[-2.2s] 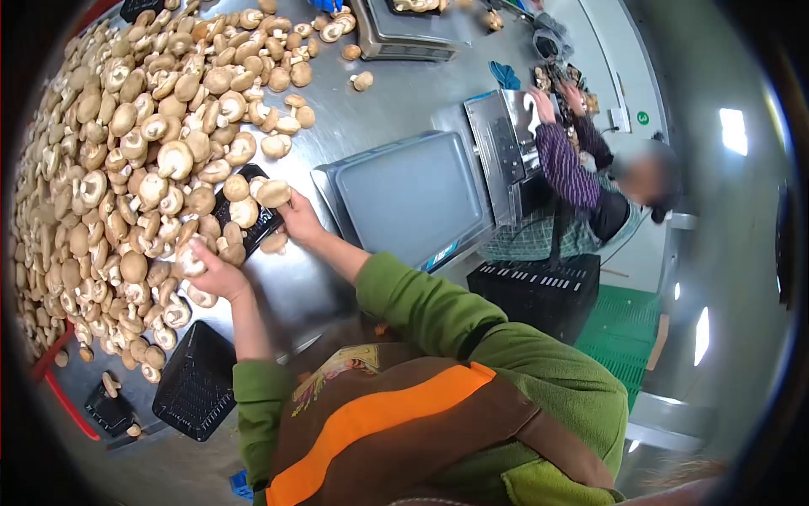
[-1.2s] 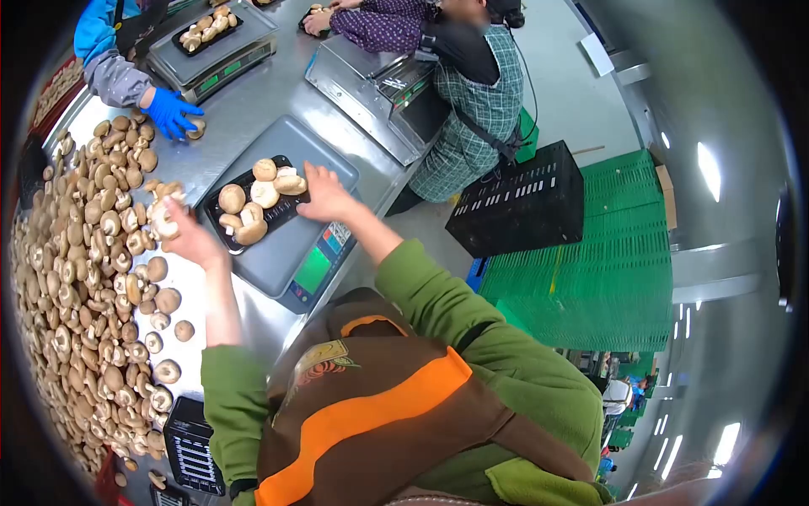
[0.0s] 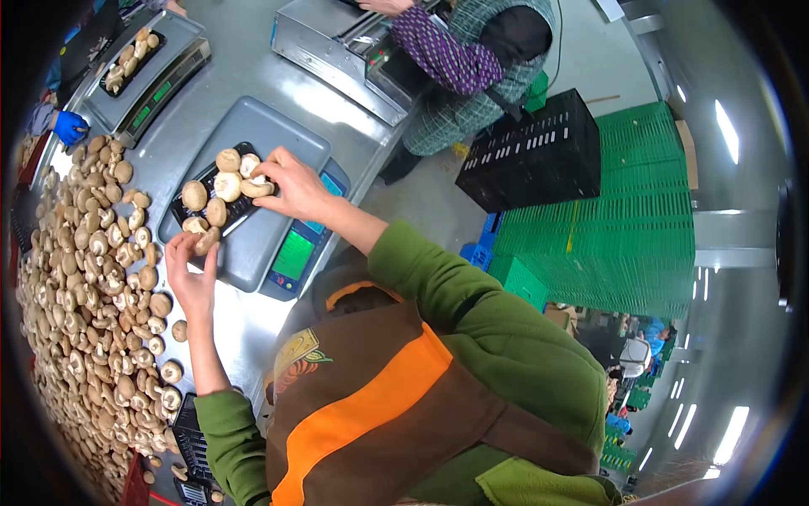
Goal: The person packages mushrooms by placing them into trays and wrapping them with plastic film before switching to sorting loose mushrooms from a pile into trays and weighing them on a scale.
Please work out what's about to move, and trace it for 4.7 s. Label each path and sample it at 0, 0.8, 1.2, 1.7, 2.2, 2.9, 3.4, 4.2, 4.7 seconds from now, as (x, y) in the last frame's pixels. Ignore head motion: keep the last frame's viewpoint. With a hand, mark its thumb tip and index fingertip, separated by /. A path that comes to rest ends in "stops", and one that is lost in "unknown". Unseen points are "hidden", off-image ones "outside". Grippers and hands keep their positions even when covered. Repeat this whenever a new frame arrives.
black plastic mushroom tray: (225, 192) (225, 192) (225, 192) (225, 192) (187, 233) (338, 141) (346, 157) stops
black plastic mushroom tray: hidden hidden hidden hidden hidden hidden hidden (204, 455) (197, 472)
stack of black plastic trays: (196, 436) (196, 436) (196, 436) (196, 436) (196, 436) (196, 436) (196, 436) (210, 455) (203, 468)
large brown mushroom: (206, 240) (183, 250) (183, 250) (183, 250) (180, 256) (326, 160) hidden hidden hidden
tan shiitake mushroom: (258, 187) (242, 191) (242, 191) (204, 246) (207, 229) (369, 136) hidden hidden hidden
round brown mushroom: hidden hidden hidden hidden hidden hidden (193, 421) (221, 468) (197, 487)
left hand: (211, 247)/(196, 235) (171, 237)/(151, 237) (141, 283)/(145, 267) (163, 284)/(126, 269) (179, 277)/(132, 248) (327, 141)/(293, 133) (254, 240)/(233, 209) (226, 473)/(206, 472) (199, 486)/(186, 487)
right hand: (261, 206)/(256, 172) (301, 118)/(303, 129) (273, 156)/(276, 167) (206, 261)/(188, 237) (203, 230)/(191, 174) (360, 142)/(351, 110) (289, 130)/(291, 106) (205, 438)/(208, 432) (190, 449)/(192, 444)

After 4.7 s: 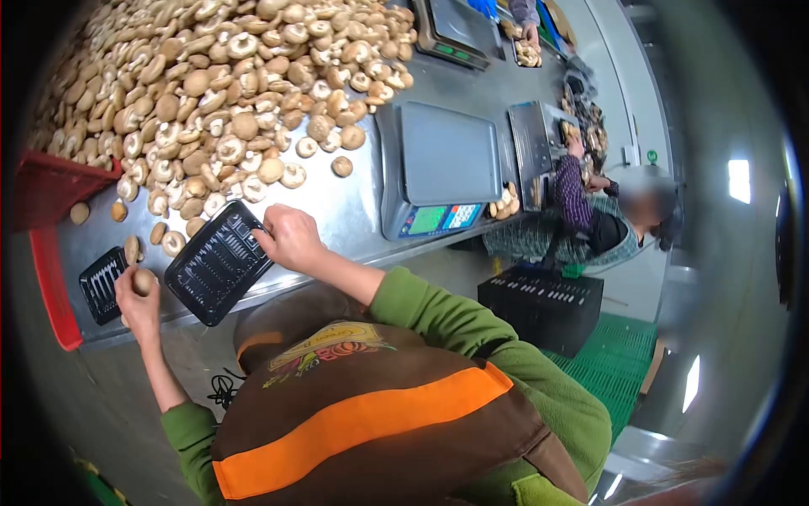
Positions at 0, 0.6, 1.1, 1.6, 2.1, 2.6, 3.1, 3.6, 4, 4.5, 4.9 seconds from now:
black plastic mushroom tray: (220, 261) (221, 258) (185, 274) (182, 282) (265, 182) (175, 164) (180, 128) (160, 112) (362, 246) (326, 239) (287, 171)
stack of black plastic trays: (220, 267) (220, 266) (185, 281) (181, 287) (185, 276) stops
round brown mushroom: (143, 282) (165, 185) hidden hidden hidden hidden hidden hidden hidden hidden hidden
small brown mushroom: hidden hidden (132, 299) (128, 312) (110, 291) (217, 261) (291, 269) (296, 255) (278, 236) (260, 216) hidden
left hand: (149, 283)/(131, 265) (142, 185)/(168, 159) (117, 291)/(131, 285) (109, 308)/(123, 295) (92, 290)/(102, 274) (192, 244)/(216, 237) (281, 247)/(296, 258) (285, 233)/(296, 243) (346, 246)/(339, 225) (237, 203)/(247, 202) (241, 129)/(237, 140)
right hand: (258, 233)/(273, 232) (261, 234)/(274, 233) (218, 262)/(234, 253) (218, 264)/(233, 262) (302, 190)/(315, 198) (222, 158)/(229, 159) (229, 112)/(233, 118) (216, 89)/(219, 102) (406, 226)/(400, 227) (362, 217)/(360, 222) (319, 133)/(319, 140)

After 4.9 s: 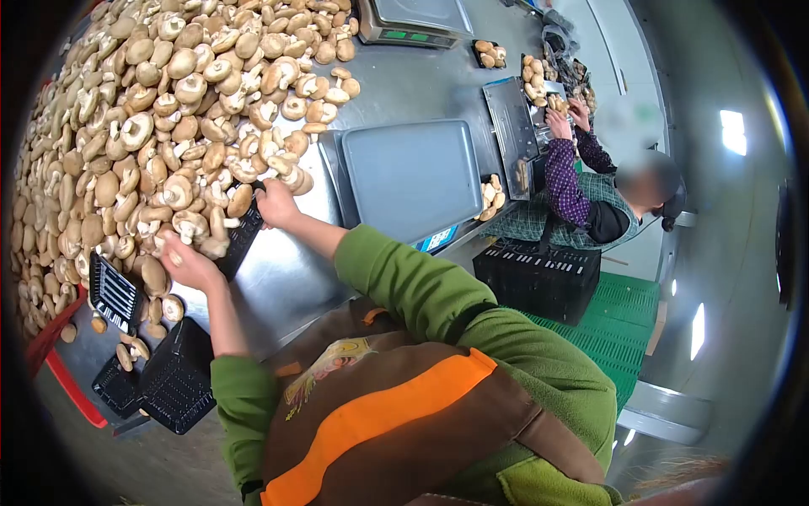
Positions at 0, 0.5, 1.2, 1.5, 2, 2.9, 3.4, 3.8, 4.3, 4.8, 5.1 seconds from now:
black plastic mushroom tray: (238, 234) (249, 235) (412, 172) (403, 176) (403, 176) (403, 176) (403, 176) (442, 161) (486, 144) (485, 160) (485, 160)
pale shiitake mushroom: hidden hidden (429, 178) (346, 151) (235, 223) hidden hidden hidden hidden hidden hidden
round brown mushroom: hidden hidden hidden (419, 184) (419, 184) (454, 160) (437, 178) (463, 169) hidden hidden hidden
left hand: (168, 232)/(172, 235) (246, 260)/(207, 254) (439, 182)/(442, 163) (340, 161)/(322, 144) (229, 227)/(217, 221) (416, 197)/(414, 176) (419, 213)/(391, 170) (446, 190)/(436, 141) (488, 151)/(469, 131) (516, 174)/(505, 150) (338, 250)/(326, 241)
right hand: (257, 191)/(260, 195) (284, 221)/(273, 214) (441, 173)/(433, 167) (458, 181)/(459, 173) (483, 172)/(481, 164) (464, 163)/(463, 150) (447, 164)/(446, 151) (464, 156)/(465, 144) (498, 137)/(498, 133) (508, 137)/(506, 133) (361, 167)/(349, 151)

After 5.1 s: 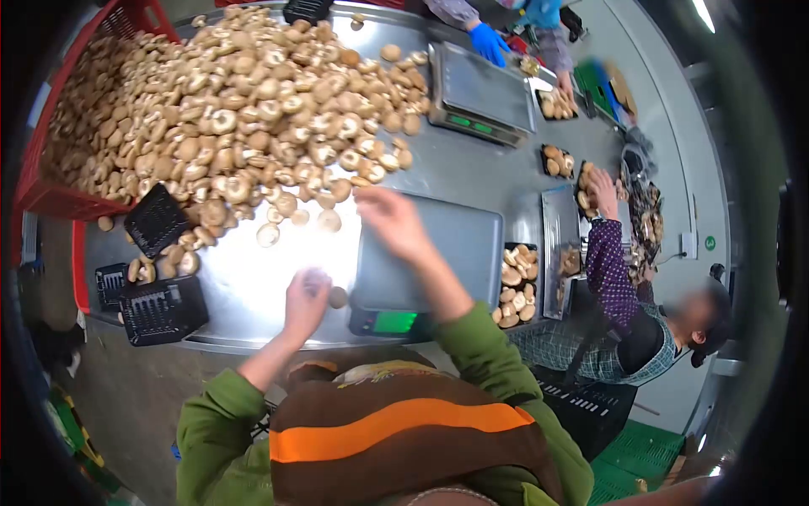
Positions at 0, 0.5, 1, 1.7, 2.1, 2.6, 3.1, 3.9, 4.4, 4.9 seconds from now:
black plastic mushroom tray: (157, 220) (151, 224) (314, 299) (275, 225) (276, 227) (281, 241) (306, 225) (431, 248) stops
broad brown mushroom: hidden hidden hidden hidden hidden hidden (321, 250) (451, 258) (477, 239) (460, 235)
oval tan mushroom: hidden hidden hidden hidden hidden hidden hidden hidden (443, 228) (443, 251)
left hand: (327, 282)/(322, 270) (291, 309)/(294, 287) (304, 287)/(314, 281) (220, 191)/(222, 197) (234, 197)/(231, 196) (241, 217)/(252, 216) (239, 219)/(246, 192) (337, 178)/(345, 159) (453, 242)/(466, 222) (340, 209)/(341, 194)
right hand: (359, 209)/(357, 195) (185, 216)/(193, 211) (362, 291)/(363, 287) (296, 188)/(298, 192) (295, 195)/(298, 190) (303, 220)/(304, 219) (358, 213)/(356, 207) (487, 251)/(494, 247) (482, 251)/(492, 231) (489, 249)/(490, 239)

